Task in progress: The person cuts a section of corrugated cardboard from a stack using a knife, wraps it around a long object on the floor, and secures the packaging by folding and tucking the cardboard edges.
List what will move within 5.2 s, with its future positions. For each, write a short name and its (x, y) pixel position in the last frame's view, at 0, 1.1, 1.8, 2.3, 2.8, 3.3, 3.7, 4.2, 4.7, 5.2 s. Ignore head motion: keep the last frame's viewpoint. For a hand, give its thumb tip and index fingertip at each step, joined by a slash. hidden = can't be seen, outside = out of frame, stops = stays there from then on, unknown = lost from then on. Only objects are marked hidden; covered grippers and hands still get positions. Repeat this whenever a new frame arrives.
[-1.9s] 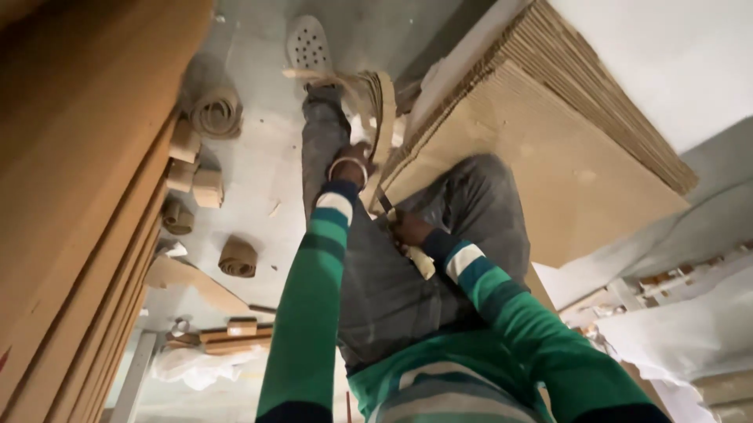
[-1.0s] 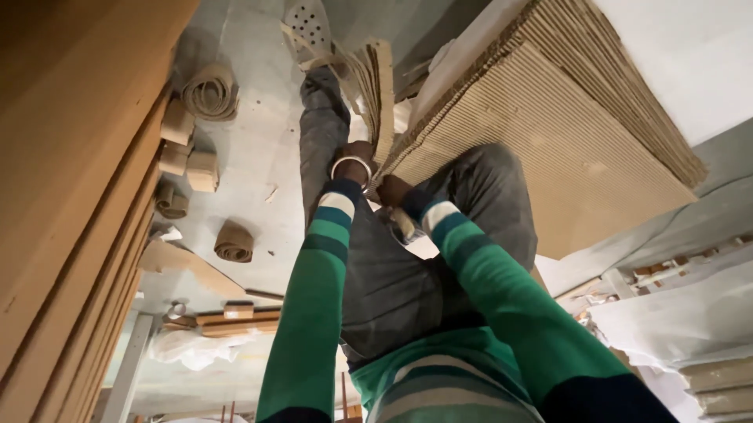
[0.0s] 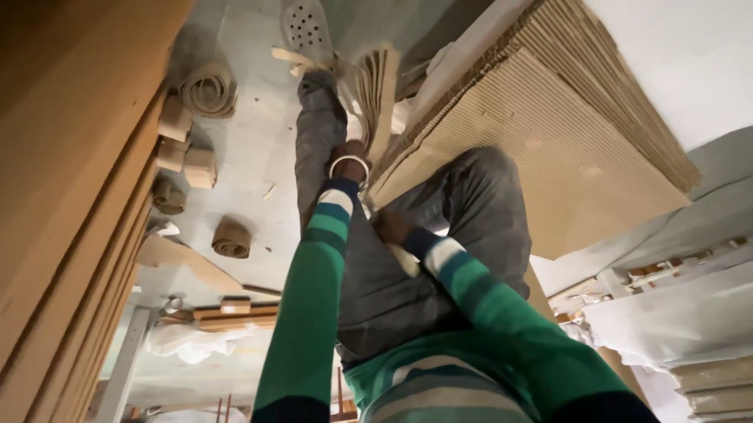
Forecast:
long knife with pale handle: (384, 231) (446, 206) (637, 122) (600, 138) (592, 129) (597, 129) (577, 176) (430, 236) hidden hidden
stack of corrugated cardboard sheets: (553, 139) (553, 139) (580, 165) (560, 190) (568, 195) (547, 186) (535, 190) (508, 174) stops
bunch of cardboard strips: (372, 103) outside outside stops
left hand: (364, 161)/(359, 158) (494, 10)/(490, 7) (548, 43)/(534, 8) (524, 79)/(510, 48) (554, 85)/outside (529, 72)/(526, 22) (509, 72)/(505, 40) (500, 70)/(490, 41) (507, 73)/(504, 45) (506, 72)/(504, 42)
right hand: (373, 233)/(374, 232) (449, 221)/(443, 222) (588, 118)/(595, 128) (566, 142)/(565, 149) (558, 133)/(564, 136) (562, 136)/(568, 137) (552, 175)/(548, 178) (439, 226)/(428, 226) (445, 234)/(439, 226) (448, 232)/(444, 225)

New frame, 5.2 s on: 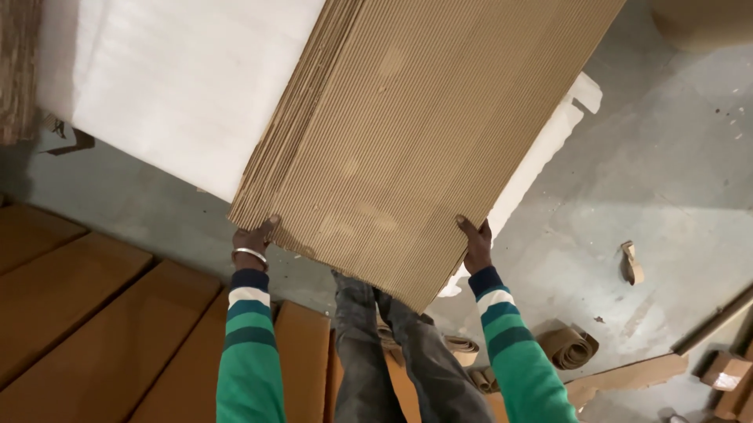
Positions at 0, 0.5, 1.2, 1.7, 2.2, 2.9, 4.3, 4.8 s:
long knife with pale handle: hidden hidden hidden hidden (503, 234) (462, 101) (458, 70) (452, 77)
stack of corrugated cardboard sheets: (424, 123) (426, 119) (428, 118) (434, 120) (426, 127) (331, 144) (331, 156) (324, 157)
left hand: (274, 217)/(264, 214) (286, 195)/(243, 172) (310, 140)/(281, 121) (310, 142)/(293, 131) (305, 176)/(289, 168) (343, 258)/(330, 257) (377, 260)/(338, 266) (378, 258)/(322, 251)
right hand: (461, 219)/(466, 211) (455, 217)/(464, 210) (457, 217)/(465, 210) (460, 223)/(465, 218) (473, 231)/(484, 225) (466, 154)/(475, 134) (460, 111)/(476, 85) (462, 111)/(470, 83)

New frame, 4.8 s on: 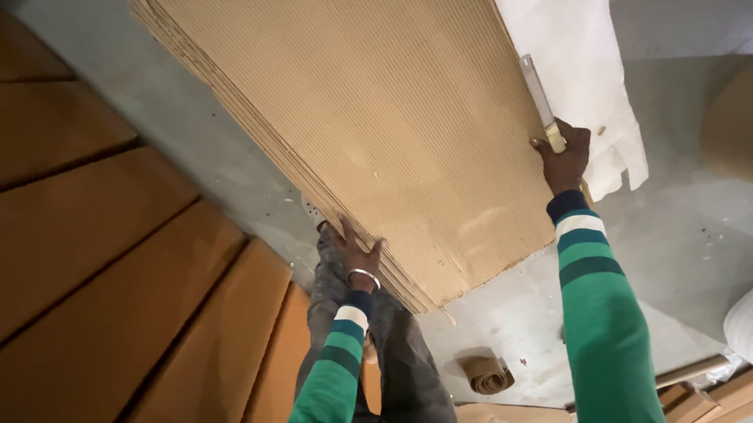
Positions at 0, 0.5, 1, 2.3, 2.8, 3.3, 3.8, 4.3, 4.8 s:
long knife with pale handle: (542, 106) (562, 93) (562, 90) (362, 43) outside outside outside outside outside
stack of corrugated cardboard sheets: (382, 123) (380, 126) (383, 126) (295, 53) outside outside outside (215, 12) (213, 3)
left hand: (388, 242)/(338, 214) (390, 242)/(347, 212) (384, 242)/(343, 210) (258, 107)/(205, 105) (213, 53)/(196, 75) (195, 71)/(189, 78) (203, 74)/(193, 79) (244, 87)/(224, 102) (241, 83)/(224, 90)
right hand: (534, 142)/(557, 120) (547, 129)/(558, 130) (542, 130)/(554, 129) (366, 79)/(382, 53) (287, 12)/(301, 0) (283, 36)/(295, 29) (282, 36)/(296, 29) (290, 39)/(305, 33) (291, 35)/(310, 30)

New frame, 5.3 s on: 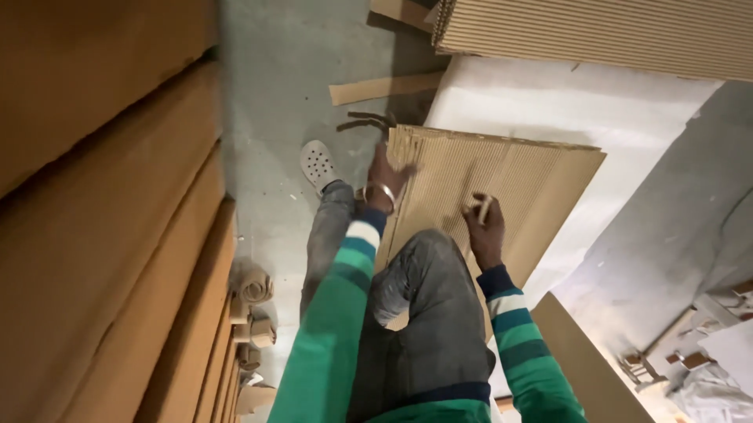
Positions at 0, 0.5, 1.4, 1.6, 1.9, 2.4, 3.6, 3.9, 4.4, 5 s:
long knife with pale handle: (489, 194) (429, 147) (422, 176) (426, 165) (424, 178) (417, 169) (411, 224) (413, 204) (407, 235) (408, 209)
left hand: (418, 167)/(390, 144) (416, 143)/(397, 129) (409, 142)/(399, 136) (413, 143)/(402, 137) (407, 141)/(397, 133) (405, 154)/(394, 146) (416, 159)/(402, 158) (415, 160)/(403, 158) (410, 161)/(396, 161) (408, 177)/(396, 171)
right hand: (465, 207)/(474, 197) (433, 188)/(435, 168) (421, 204)/(432, 189) (421, 180)/(431, 176) (418, 203)/(429, 191) (411, 177)/(422, 174) (411, 240)/(420, 228) (411, 224)/(419, 216) (406, 253)/(413, 239) (406, 222)/(414, 215)

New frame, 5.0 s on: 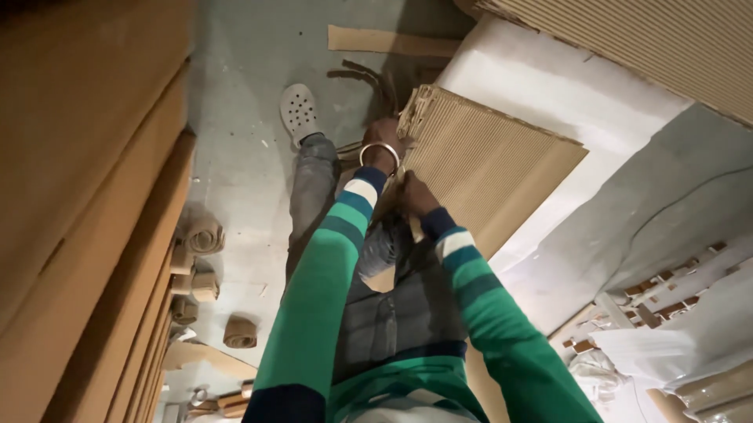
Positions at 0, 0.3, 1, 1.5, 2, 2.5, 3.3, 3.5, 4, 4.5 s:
long knife with pale handle: (401, 174) (396, 206) (400, 207) (399, 204) (390, 207) (387, 211) (379, 238) (383, 233) (376, 235) (375, 218)
left hand: (413, 139)/(400, 132) (407, 143)/(391, 129) (408, 152)/(398, 143) (408, 150)/(393, 138) (406, 152)/(390, 139) (401, 166)/(383, 151) (394, 173)/(383, 159) (397, 174)/(381, 155) (383, 197)/(369, 183) (384, 200)/(371, 182)
right hand: (398, 187)/(406, 181) (392, 229)/(401, 215) (391, 188)/(393, 187) (391, 185)/(391, 190) (386, 226)/(395, 223) (380, 231)/(389, 225) (376, 251)/(384, 241) (379, 240)/(387, 234) (372, 264)/(381, 248) (371, 236)/(378, 229)

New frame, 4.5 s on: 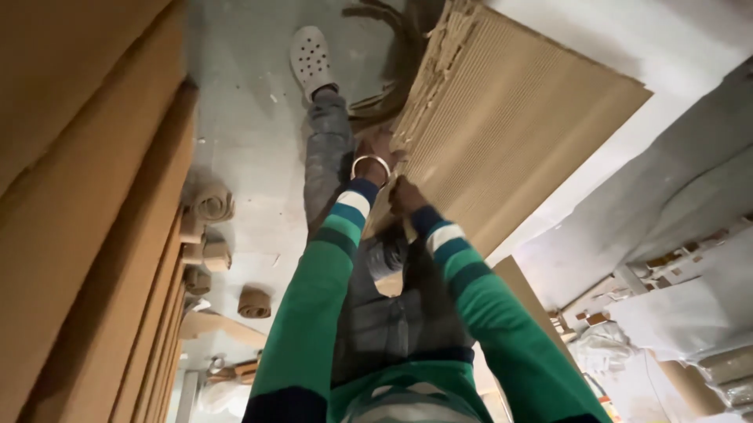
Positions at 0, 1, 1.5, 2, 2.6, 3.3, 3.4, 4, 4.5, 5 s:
long knife with pale handle: (394, 180) (375, 223) (374, 233) (376, 233) (374, 227) (383, 224) (380, 219) (372, 230) (371, 218) (365, 215)
left hand: (405, 156)/(392, 137) (387, 175)/(381, 164) (394, 194)/(387, 168) (393, 193)/(380, 167) (390, 190)/(377, 164) (394, 184)/(376, 163) (394, 187)/(375, 164) (390, 187)/(371, 160) (385, 193)/(368, 169) (370, 208)/(362, 188)
right hand: (390, 199)/(396, 192) (378, 254)/(381, 242) (370, 223)/(373, 220) (365, 219)/(367, 213) (368, 220)/(368, 215) (374, 209)/(378, 213) (376, 206)/(378, 207) (370, 247)/(378, 241) (367, 233)/(376, 224) (361, 228)/(370, 218)

